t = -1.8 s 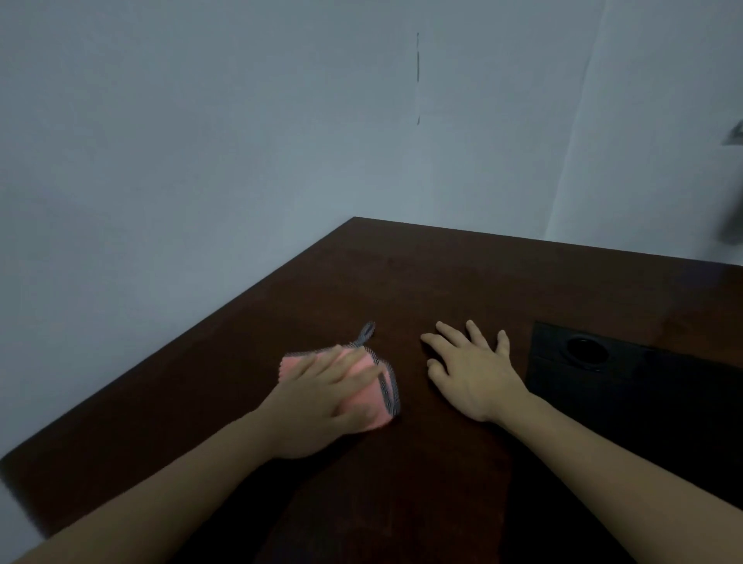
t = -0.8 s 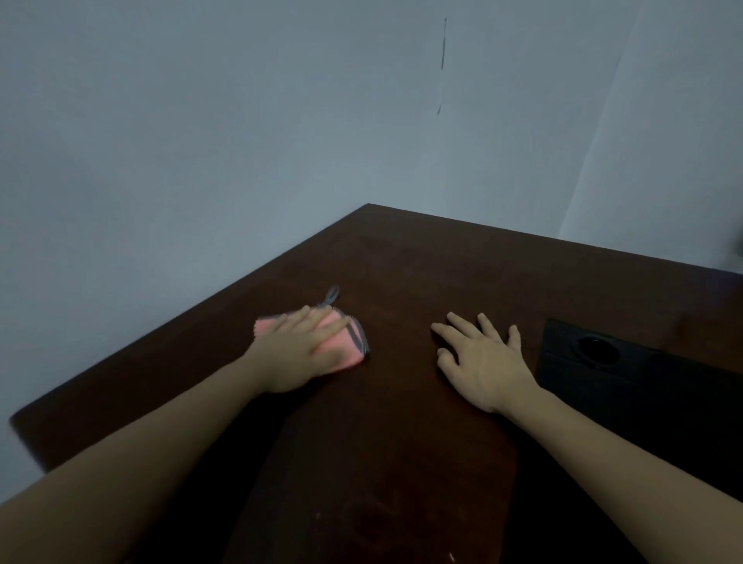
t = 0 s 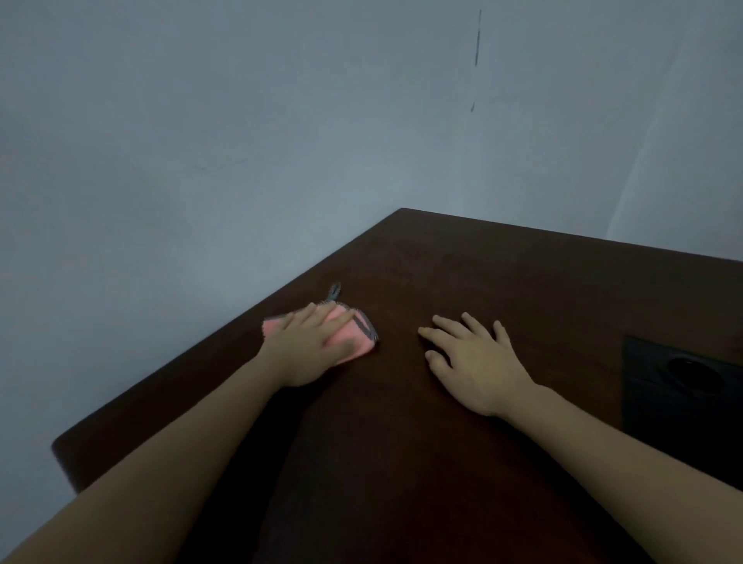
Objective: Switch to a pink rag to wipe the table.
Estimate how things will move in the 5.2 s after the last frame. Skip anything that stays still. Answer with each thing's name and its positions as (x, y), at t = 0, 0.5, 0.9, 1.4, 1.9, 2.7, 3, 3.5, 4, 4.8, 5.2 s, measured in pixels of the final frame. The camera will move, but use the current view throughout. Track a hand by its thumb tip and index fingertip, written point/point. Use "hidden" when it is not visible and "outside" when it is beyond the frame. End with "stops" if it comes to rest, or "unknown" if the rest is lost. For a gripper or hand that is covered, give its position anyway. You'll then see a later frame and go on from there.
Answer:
pink rag with gray trim: (324, 333) (332, 319) (290, 315) (291, 368) (282, 317) (325, 320) (357, 414) (375, 345) (421, 455) (451, 465) (433, 341)
left hand: (356, 338)/(352, 307) (368, 326)/(361, 298) (325, 316)/(317, 293) (314, 382)/(330, 344) (313, 320)/(310, 296) (359, 324)/(353, 297) (394, 440)/(402, 382) (418, 350)/(404, 317) (463, 496)/(468, 420) (496, 504)/(501, 430) (474, 352)/(462, 317)
right hand: (426, 348)/(418, 324) (423, 349)/(414, 324) (425, 349)/(416, 326) (424, 348)/(415, 325) (425, 348)/(416, 326) (427, 348)/(418, 325) (441, 341)/(431, 324) (526, 382)/(508, 354) (530, 384)/(512, 355) (536, 383)/(522, 353) (532, 382)/(519, 351)

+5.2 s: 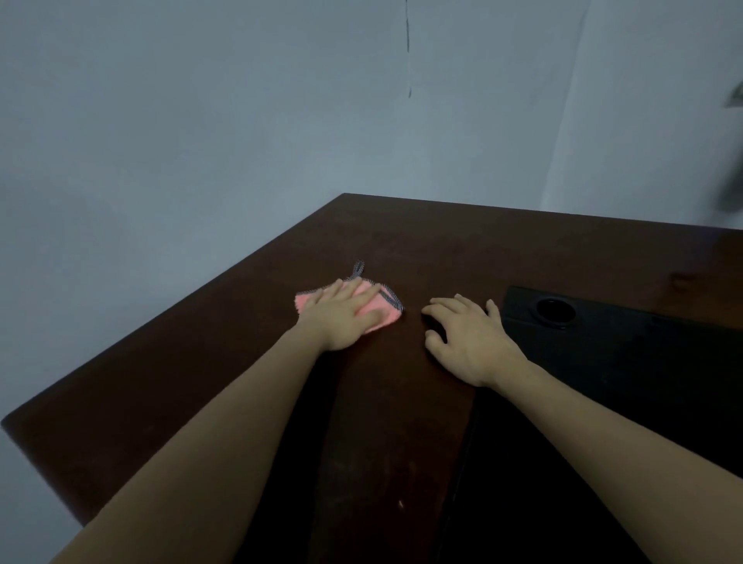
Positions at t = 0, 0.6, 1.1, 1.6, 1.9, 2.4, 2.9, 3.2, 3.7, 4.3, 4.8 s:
pink rag with gray trim: (351, 305) (387, 410) (404, 329) (432, 417) (431, 351) (465, 381) (464, 328) (492, 395) (514, 363) (597, 482) (600, 367)
left hand: (383, 310)/(378, 282) (422, 438)/(429, 377) (446, 335)/(435, 301) (471, 452)/(482, 389) (471, 366)/(465, 322) (512, 408)/(506, 353) (507, 341)/(498, 305) (540, 421)/(537, 366) (567, 383)/(553, 336) (658, 537)/(661, 452) (665, 392)/(644, 341)
right hand: (424, 328)/(420, 306) (483, 308)/(470, 284) (531, 331)/(524, 305) (541, 333)/(531, 308) (542, 329)/(531, 306) (550, 327)/(534, 308) (546, 328)/(534, 307) (556, 325)/(540, 309) (704, 390)/(677, 361) (735, 402)/(708, 363) (739, 408)/(712, 371)

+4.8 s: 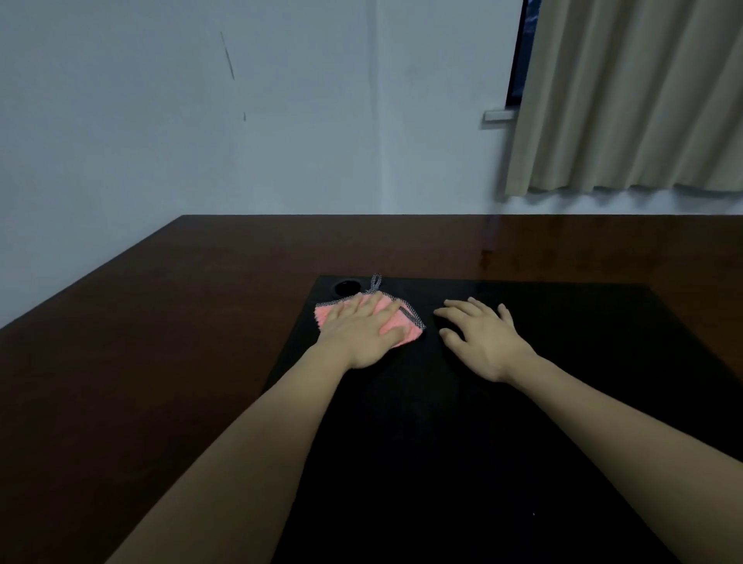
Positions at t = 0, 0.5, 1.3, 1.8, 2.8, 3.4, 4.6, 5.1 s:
pink rag with gray trim: (370, 321) (376, 377) (401, 353) (444, 307) (441, 408) (427, 320) (512, 342) (541, 377)
left hand: (404, 327)/(398, 297) (409, 394)/(412, 347) (339, 338)/(337, 308) (365, 337)/(364, 312) (363, 337)/(362, 313) (363, 336)/(358, 308) (433, 335)/(427, 306) (433, 341)/(430, 313)
right hand: (441, 326)/(435, 307) (443, 326)/(435, 307) (355, 371)/(350, 333) (403, 314)/(399, 289) (386, 431)/(372, 378) (388, 327)/(379, 303) (474, 345)/(458, 316) (499, 388)/(474, 350)

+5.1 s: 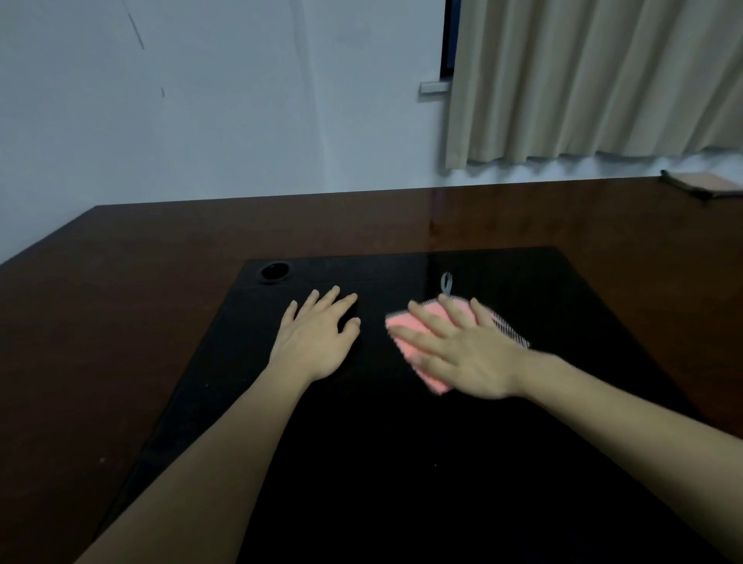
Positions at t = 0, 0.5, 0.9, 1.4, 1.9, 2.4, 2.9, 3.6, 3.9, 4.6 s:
pink rag with gray trim: (450, 340) (467, 295) (477, 364) (487, 280) (531, 359) (518, 272) (560, 362) (572, 349) (576, 335) (640, 386)
left hand: (354, 315)/(353, 289) (352, 315)/(352, 289) (355, 313)/(353, 288) (354, 314)/(353, 288) (436, 300)/(433, 275) (440, 309)/(436, 282) (438, 308)/(434, 282) (439, 309)/(435, 284) (439, 307)/(434, 281) (457, 306)/(451, 275)
right hand: (413, 353)/(391, 320) (430, 297)/(422, 273) (434, 373)/(416, 337) (452, 283)/(443, 261) (496, 370)/(464, 333) (480, 275)/(471, 254) (519, 371)/(489, 334) (534, 356)/(500, 320) (540, 341)/(508, 308) (598, 399)/(555, 352)

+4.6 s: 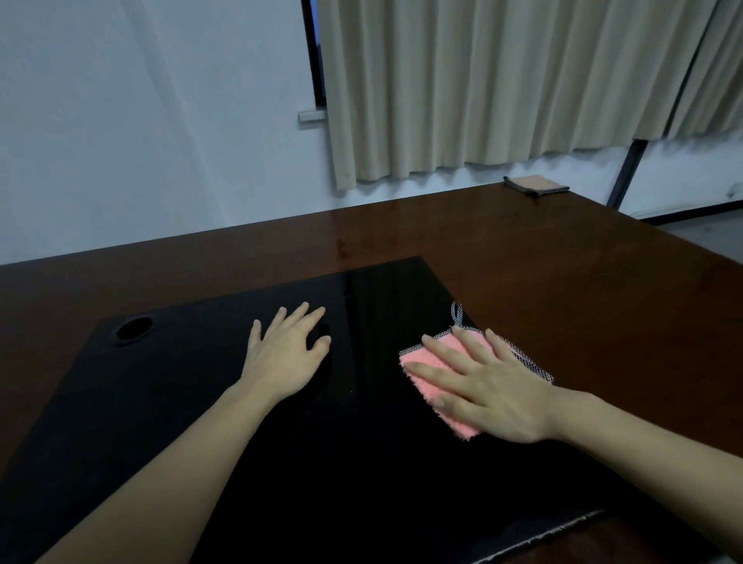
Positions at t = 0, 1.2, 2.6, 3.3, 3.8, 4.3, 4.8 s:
pink rag with gray trim: (470, 377) (497, 333) (493, 262) (519, 291) (557, 340) (546, 270) (562, 287)
left hand: (327, 332)/(321, 301) (389, 313)/(385, 291) (440, 302)/(430, 280) (438, 301)/(427, 280) (440, 302)/(428, 281) (489, 291)/(474, 271) (489, 293)/(474, 272)
right hand: (438, 398)/(406, 360) (467, 345)/(441, 316) (462, 266)/(452, 249) (487, 296)/(470, 274) (524, 355)/(495, 323) (515, 273)/(502, 254) (530, 293)/(509, 272)

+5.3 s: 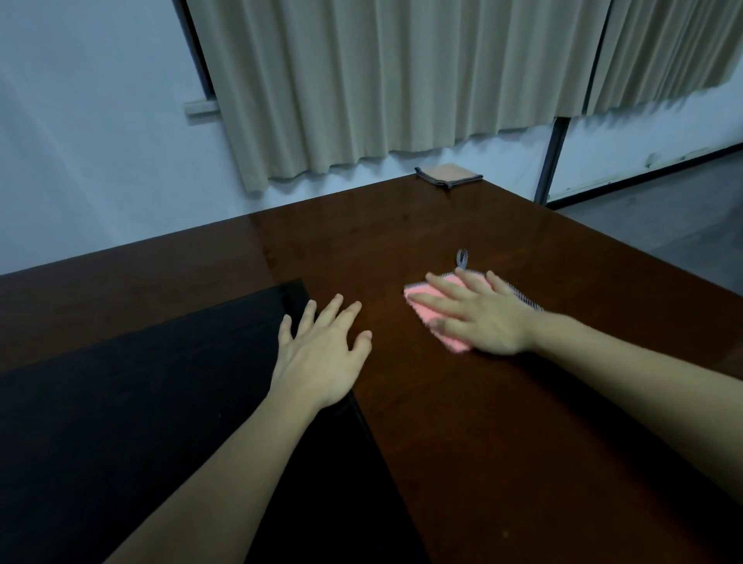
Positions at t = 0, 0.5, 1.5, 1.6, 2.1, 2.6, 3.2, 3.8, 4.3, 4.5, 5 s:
pink rag with gray trim: (467, 307) (470, 310) (537, 343) (525, 321) (472, 250) (560, 364) (532, 304) (566, 288) (572, 307) (587, 325) (496, 243)
left hand: (369, 324)/(357, 296) (370, 326)/(360, 297) (431, 313)/(418, 286) (428, 313)/(417, 285) (431, 313)/(421, 286) (429, 314)/(416, 287) (433, 314)/(423, 286) (480, 298)/(467, 274) stops
right hand: (431, 316)/(411, 288) (430, 321)/(412, 291) (497, 359)/(467, 323) (486, 334)/(459, 301) (436, 256)/(428, 237) (520, 385)/(483, 343) (489, 312)/(471, 282) (525, 294)/(506, 268) (531, 316)/(505, 287) (549, 339)/(515, 304) (466, 246)/(454, 229)

